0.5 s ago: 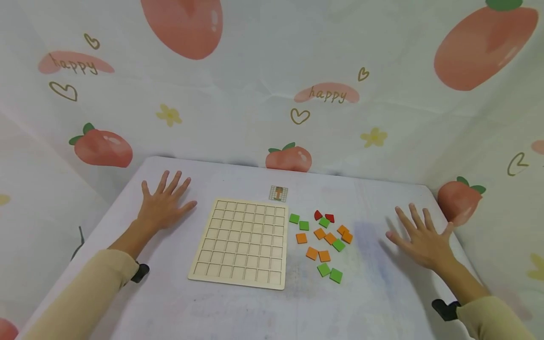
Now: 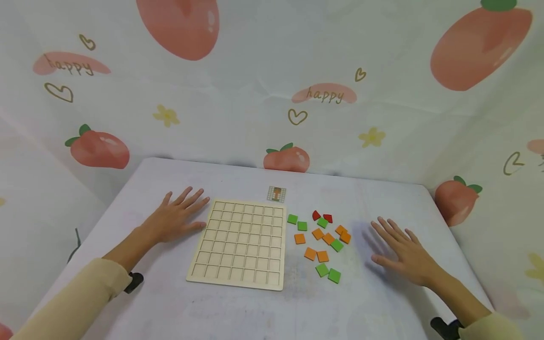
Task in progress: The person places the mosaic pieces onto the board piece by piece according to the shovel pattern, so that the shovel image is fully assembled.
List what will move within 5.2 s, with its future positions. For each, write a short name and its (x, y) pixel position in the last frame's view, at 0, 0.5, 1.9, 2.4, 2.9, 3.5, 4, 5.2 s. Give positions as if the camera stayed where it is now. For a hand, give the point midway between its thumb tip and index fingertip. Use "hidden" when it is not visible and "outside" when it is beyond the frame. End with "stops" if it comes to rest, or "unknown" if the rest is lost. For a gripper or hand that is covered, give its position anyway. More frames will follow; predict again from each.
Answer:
green square tile: (334, 276) (334, 276) (334, 276) (334, 275) (334, 273) (328, 266) (313, 261) (258, 272)
left hand: (202, 212) (207, 226) unknown
right hand: (371, 242) (356, 261) (334, 273) (334, 273) (334, 271) (328, 264) (312, 260) (254, 269)

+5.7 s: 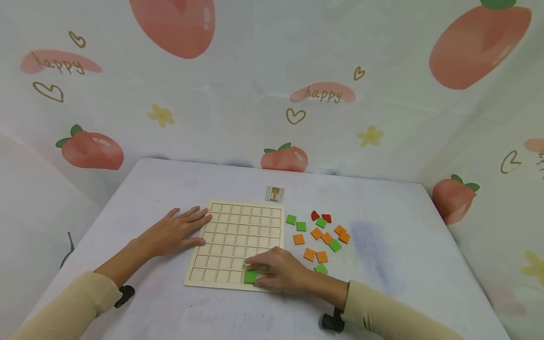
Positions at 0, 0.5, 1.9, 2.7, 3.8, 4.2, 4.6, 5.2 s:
green square tile: (335, 246) (335, 246) (335, 246) (335, 246) (334, 248) (335, 246) (325, 240) (294, 241)
right hand: (246, 276) (243, 278) (324, 252) (337, 250) (336, 247) (337, 245) (327, 240) (293, 242)

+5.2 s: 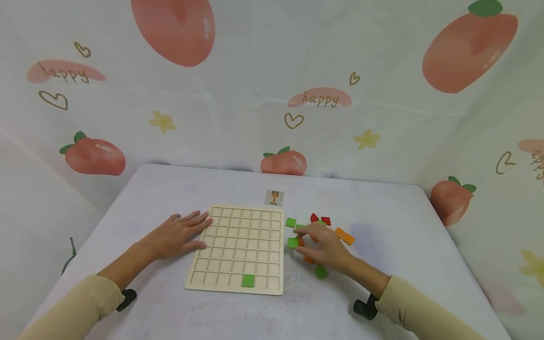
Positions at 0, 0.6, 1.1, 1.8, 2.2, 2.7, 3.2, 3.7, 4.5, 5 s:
green square tile: (293, 243) (265, 257) (248, 264) (236, 277) stops
right hand: (293, 244) (264, 259) (244, 266) (232, 278) (230, 282) (230, 282) (258, 276) (307, 268) (321, 273) (323, 278)

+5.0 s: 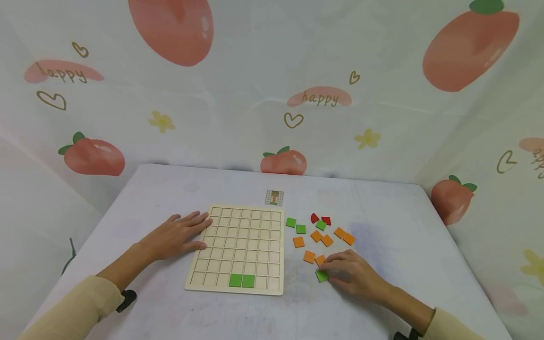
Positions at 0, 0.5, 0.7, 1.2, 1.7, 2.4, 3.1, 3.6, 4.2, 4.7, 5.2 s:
green square tile: (322, 276) (323, 276) (323, 276) (316, 273) (286, 253) (242, 256) (223, 277) stops
right hand: (324, 278) (321, 278) (321, 278) (313, 271) (284, 251) (237, 254) (215, 275) (214, 278) (214, 280) (228, 280) (280, 264)

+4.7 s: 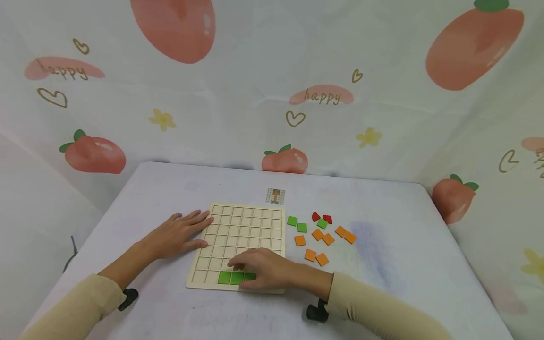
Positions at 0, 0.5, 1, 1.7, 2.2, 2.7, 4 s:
orange square tile: (350, 237) (350, 237) (350, 237) (350, 237) (351, 238) (350, 236) (293, 233)
right hand: (229, 279) (282, 262) (327, 245) (353, 238) (354, 237) (353, 237) (294, 233)

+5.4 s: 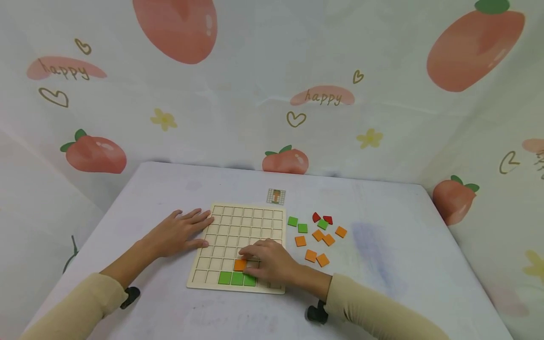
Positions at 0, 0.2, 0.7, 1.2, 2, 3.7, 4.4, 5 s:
orange square tile: (341, 231) (341, 231) (341, 231) (341, 231) (341, 231) (341, 230) (304, 227) (268, 237)
right hand: (238, 265) (237, 265) (236, 264) (234, 264) (269, 255) (341, 230) (304, 225) (267, 236)

